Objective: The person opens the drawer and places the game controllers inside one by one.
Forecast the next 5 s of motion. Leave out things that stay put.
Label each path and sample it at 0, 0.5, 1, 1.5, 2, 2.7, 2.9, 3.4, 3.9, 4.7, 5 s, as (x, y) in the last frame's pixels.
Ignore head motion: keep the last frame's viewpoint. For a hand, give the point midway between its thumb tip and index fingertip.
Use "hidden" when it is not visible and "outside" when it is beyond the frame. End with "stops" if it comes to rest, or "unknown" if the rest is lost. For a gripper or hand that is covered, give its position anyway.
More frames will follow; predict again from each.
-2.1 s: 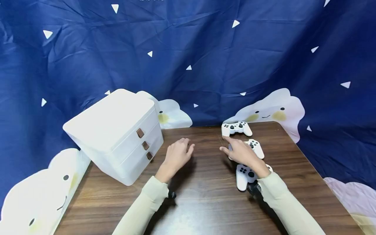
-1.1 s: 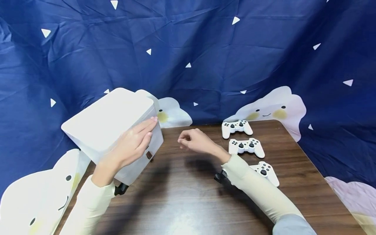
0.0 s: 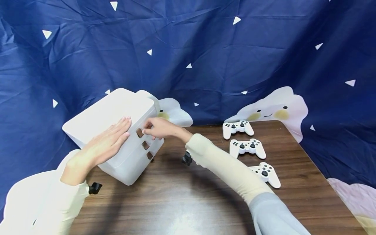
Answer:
white drawer with brown pull tab: (137, 133) (137, 134) (137, 133) (146, 136) (152, 138) (159, 141) stops
right hand: (148, 130) (145, 135) (148, 137) (159, 141) (167, 146) (177, 150) (178, 148) (180, 149) (211, 140) (259, 150) (268, 156)

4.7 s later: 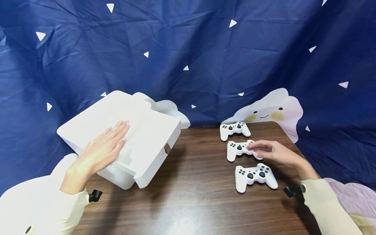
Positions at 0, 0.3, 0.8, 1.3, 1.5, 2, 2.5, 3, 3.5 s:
white game controller: (256, 175) (256, 175) (256, 175) (254, 173) (255, 173) (252, 171) (250, 165) (241, 144) (230, 115)
right hand: (256, 151) (265, 157) (264, 166) (261, 170) (261, 170) (259, 169) (258, 163) (253, 139) (239, 111)

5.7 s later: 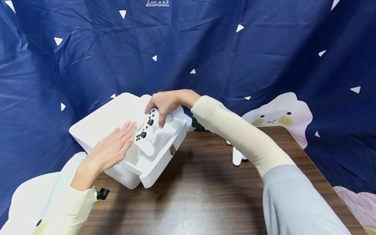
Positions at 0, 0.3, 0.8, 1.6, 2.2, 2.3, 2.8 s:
white game controller: hidden (148, 133) (147, 138) (152, 138) (155, 140) stops

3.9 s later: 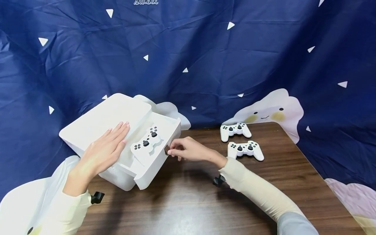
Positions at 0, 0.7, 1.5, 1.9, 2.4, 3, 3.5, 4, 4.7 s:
white drawer with brown pull tab: (161, 148) (161, 148) (151, 144) (140, 140) (134, 138) stops
right hand: (174, 153) (173, 154) (159, 148) (148, 143) (141, 140) (146, 144) (151, 149) (148, 154) (152, 156)

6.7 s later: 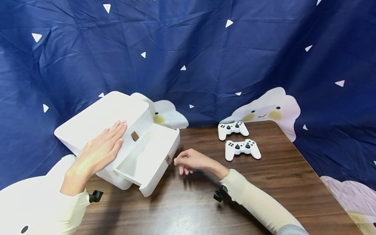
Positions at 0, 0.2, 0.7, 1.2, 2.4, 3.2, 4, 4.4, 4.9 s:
white game controller: (242, 147) (242, 147) (242, 147) (242, 147) (242, 147) (239, 147) (238, 141) (234, 134) (228, 126)
right hand: (180, 163) (190, 158) (222, 144) (242, 136) (252, 144) (251, 146) (250, 140) (248, 133) (241, 124)

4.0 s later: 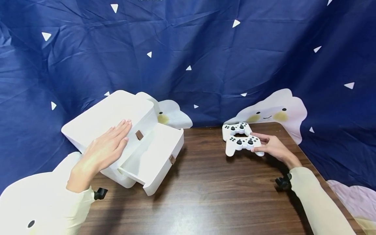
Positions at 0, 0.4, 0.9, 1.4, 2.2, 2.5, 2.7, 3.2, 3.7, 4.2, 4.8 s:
white game controller: (244, 143) (241, 136) (236, 127) (224, 120) (196, 116) (187, 117) (183, 117) (171, 125) (159, 135) (152, 145) (150, 150)
right hand: (255, 141) (253, 135) (246, 125) (233, 116) (206, 112) (198, 112) (193, 112) (179, 118) (166, 127) (158, 137) (156, 143)

